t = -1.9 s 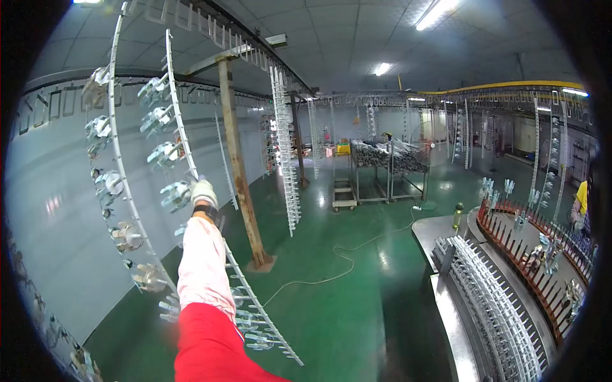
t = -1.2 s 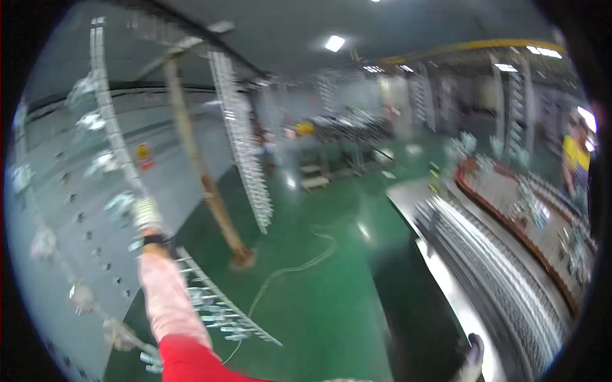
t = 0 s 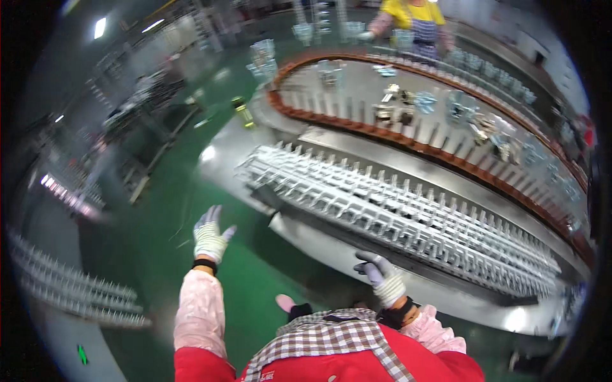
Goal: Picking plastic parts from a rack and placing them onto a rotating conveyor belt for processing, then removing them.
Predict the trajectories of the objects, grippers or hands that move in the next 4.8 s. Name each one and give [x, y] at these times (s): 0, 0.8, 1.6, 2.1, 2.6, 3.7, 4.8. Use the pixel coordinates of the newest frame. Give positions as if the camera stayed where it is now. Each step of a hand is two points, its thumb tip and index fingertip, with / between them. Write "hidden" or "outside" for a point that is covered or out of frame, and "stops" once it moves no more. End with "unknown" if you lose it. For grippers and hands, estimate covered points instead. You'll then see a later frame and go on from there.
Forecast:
long white peg rack: hidden hidden [397, 255] [420, 269] [441, 282] [453, 257] [460, 264]
pale blue pronged part cluster: hidden hidden hidden [518, 137] [518, 137] [518, 137] [499, 221]
left hand: [233, 230]/[219, 207] [261, 184]/[266, 171] [235, 157]/[240, 153] [237, 213]/[241, 207] [245, 220]/[247, 212] [411, 171]/[403, 169] [393, 144]/[384, 135]
right hand: [367, 266]/[362, 256] [326, 256]/[330, 248] [416, 248]/[412, 239] [462, 277]/[452, 257] [469, 289]/[460, 271] [497, 268]/[498, 265] [517, 266]/[517, 262]

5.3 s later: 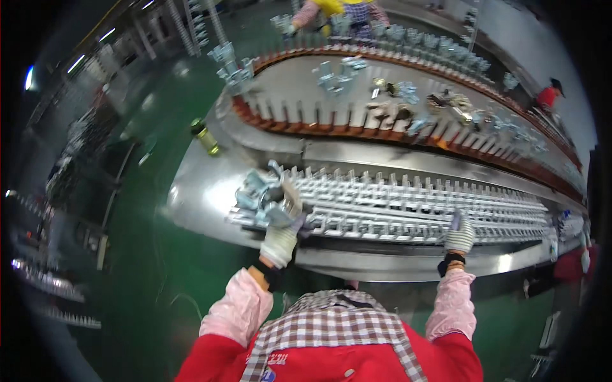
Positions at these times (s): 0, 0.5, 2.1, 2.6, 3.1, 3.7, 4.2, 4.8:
long white peg rack: [402, 224] [407, 228] [392, 235] [414, 231] [411, 234] [419, 231] [423, 232] [402, 245]
pale blue pronged part cluster: [271, 199] [296, 206] [291, 215] [303, 208] [303, 208] [304, 204] [298, 206] [282, 215]
pale blue pronged part cluster: hidden hidden [436, 108] [488, 70] [376, 226] [361, 209] [354, 210] [297, 233]
left hand: [300, 220]/[302, 218] [287, 217]/[294, 208] [299, 238]/[295, 234] [312, 236]/[307, 227] [302, 233]/[305, 225] [310, 219]/[309, 221] [300, 218]/[302, 219] [291, 237]/[284, 237]
right hand: [457, 216]/[458, 218] [453, 216]/[453, 220] [416, 125]/[416, 123] [482, 73]/[473, 61] [361, 242]/[360, 237] [361, 236]/[362, 233] [358, 244]/[359, 231] [495, 149]/[499, 151]

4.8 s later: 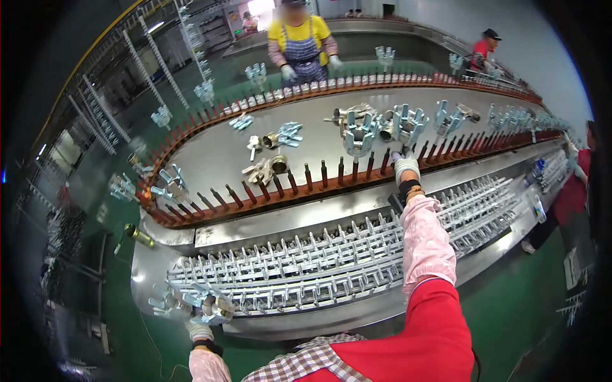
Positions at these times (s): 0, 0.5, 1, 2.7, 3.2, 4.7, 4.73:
long white peg rack: [320, 291] [323, 292] [337, 276] [324, 282] [318, 294] [371, 280] [371, 279]
pale blue pronged part cluster: [210, 306] [209, 310] [224, 290] [209, 295] [204, 306] [207, 297] [206, 299]
pale blue pronged part cluster: [406, 126] [375, 106] [291, 280] [257, 290] [259, 298] [262, 291] [260, 292]
pale blue pronged part cluster: hidden hidden hidden [442, 123] [418, 99] [323, 276] [322, 276]
left hand: [205, 311]/[201, 311] [203, 321]/[202, 319] [208, 307]/[201, 300] [281, 306]/[269, 300] [282, 312]/[274, 306] [311, 316]/[297, 305] [315, 316]/[302, 305]
right hand: [396, 152]/[405, 150] [363, 138]/[361, 139] [302, 306]/[303, 306] [432, 149]/[434, 145] [401, 125]/[397, 126] [327, 297]/[328, 288] [326, 300]/[327, 289]

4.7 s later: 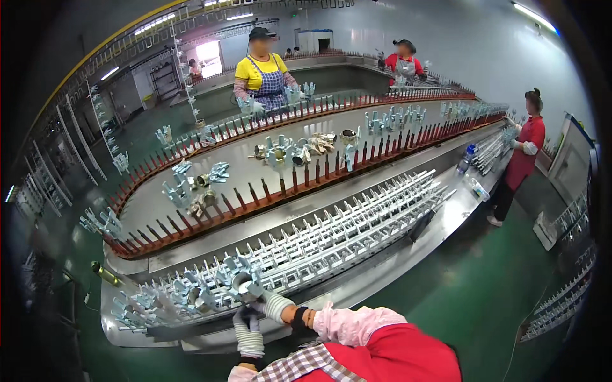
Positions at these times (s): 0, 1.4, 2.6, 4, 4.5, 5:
long white peg rack: [292, 282] [287, 291] [292, 280] [328, 269] [329, 281] [321, 275]
pale blue pronged part cluster: [130, 313] [140, 313] [138, 319] [168, 299] [172, 289] [160, 297]
pale blue pronged part cluster: [158, 305] [166, 313] [163, 310] [199, 296] [203, 290] [188, 296]
pale blue pronged part cluster: [195, 294] [200, 308] [194, 300] [234, 290] [238, 289] [215, 292]
pale blue pronged part cluster: [242, 279] [244, 294] [236, 288] [272, 276] [272, 277] [257, 279]
pale blue pronged part cluster: hidden [372, 121] [283, 266] [281, 280] [282, 285] [281, 276]
pale blue pronged part cluster: hidden hidden hidden [390, 129] [374, 130] [378, 188]
left hand: [248, 317]/[236, 309] [267, 310]/[257, 311] [256, 301]/[250, 293] [304, 283]/[287, 283] [310, 292]/[296, 286] [304, 284]/[293, 279]
right hand: [256, 303]/[257, 295] [358, 134]/[355, 140] [299, 287]/[295, 284] [395, 161]/[394, 156] [370, 153]/[371, 154] [359, 219]/[354, 220]

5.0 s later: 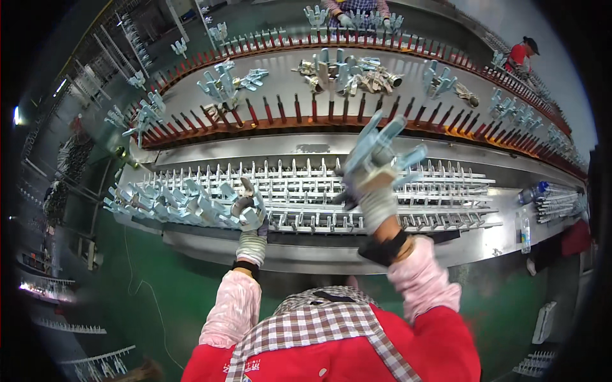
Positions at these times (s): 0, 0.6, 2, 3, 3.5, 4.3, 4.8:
long white peg rack: [287, 222] [305, 217] [316, 229] [355, 219] [378, 215] [379, 225] [375, 227]
pale blue pronged part cluster: [121, 201] [125, 201] [151, 199] [136, 212] [165, 205] [239, 194] [229, 196]
pale blue pronged part cluster: [145, 202] [148, 199] [178, 205] [169, 210] [200, 205] [272, 202] [261, 205]
pale blue pronged part cluster: [172, 203] [174, 197] [211, 212] [205, 205] [239, 202] [300, 207] [288, 210]
pale blue pronged part cluster: [204, 204] [208, 198] [238, 216] [248, 202] [280, 201] [320, 211] [311, 215]
pale blue pronged part cluster: [244, 205] [256, 198] [262, 219] [300, 201] [320, 198] [338, 214] [332, 218]
pale blue pronged part cluster: [381, 158] [313, 204] [314, 223] [370, 203] [391, 199] [387, 216] [383, 217]
pale blue pronged part cluster: hidden hidden [492, 81] [422, 195] [429, 199] [401, 218] [399, 221]
pale blue pronged part cluster: hidden hidden hidden [531, 117] [531, 117] [505, 108] [524, 75]
left hand: [263, 223]/[256, 213] [270, 216]/[268, 206] [287, 247]/[280, 246] [327, 222]/[314, 212] [374, 246]/[371, 222] [361, 220]/[363, 213] [367, 217]/[363, 208]
right hand: [346, 183]/[342, 180] [318, 220]/[316, 216] [475, 91]/[468, 93] [425, 221]/[420, 218] [434, 227]/[430, 215] [491, 119]/[490, 120] [515, 87]/[511, 83]

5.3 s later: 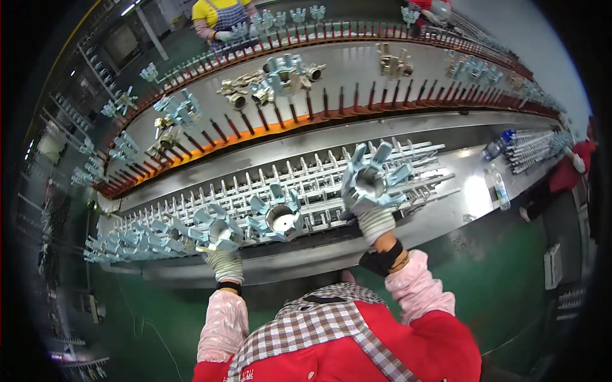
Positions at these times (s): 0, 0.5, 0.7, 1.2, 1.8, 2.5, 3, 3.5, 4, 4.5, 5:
long white peg rack: [239, 244] [242, 235] [239, 235] [233, 240] [234, 259] [250, 239] [267, 230] [276, 231] [201, 304] outside hidden
pale blue pronged part cluster: [98, 250] [99, 246] [99, 247] [104, 247] [111, 251] [117, 235] [108, 248] [94, 295] outside hidden hidden
pale blue pronged part cluster: [115, 247] [118, 243] [116, 244] [122, 247] [129, 253] [137, 235] [128, 243] [113, 275] outside hidden hidden
pale blue pronged part cluster: [134, 244] [137, 239] [136, 240] [141, 245] [148, 254] [158, 235] [151, 238] [138, 259] [177, 374] hidden hidden
pale blue pronged part cluster: [156, 241] [159, 235] [158, 236] [160, 242] [166, 253] [178, 234] [181, 230] [169, 242] [155, 350] outside hidden
pale blue pronged part cluster: [180, 236] [187, 230] [186, 231] [180, 238] [184, 253] [201, 233] [218, 222] [212, 220] [129, 318] outside hidden
pale blue pronged part cluster: [216, 231] [225, 220] [223, 223] [209, 234] [211, 253] [233, 230] [264, 210] [273, 193] [97, 266] hidden hidden
pale blue pronged part cluster: [277, 215] [282, 208] [278, 211] [265, 225] [262, 247] [284, 218] [327, 194] [346, 161] [70, 153] hidden hidden
pale blue pronged part cluster: [373, 180] [352, 198] [349, 199] [334, 210] [331, 228] [356, 200] [391, 177] [410, 130] hidden hidden hidden
pale blue pronged part cluster: hidden [473, 66] [473, 66] [473, 66] [424, 61] [470, 144] [446, 165] outside hidden hidden hidden
left hand: [231, 248]/[224, 240] [235, 245]/[227, 241] [236, 246]/[227, 242] [212, 239]/[212, 229] [225, 251]/[225, 246] [247, 239]/[242, 229] [279, 233]/[262, 225] [284, 223]/[274, 214] [204, 305]/[197, 305] outside unknown
right hand: [360, 215]/[363, 215] [347, 222]/[348, 216] [346, 224]/[347, 216] [427, 123]/[427, 116] [401, 81]/[405, 84] [426, 186]/[421, 178] [422, 195]/[421, 187] [446, 137]/[447, 121] [397, 133]/[386, 111] [346, 200]/[335, 181] [268, 285]/[256, 268]

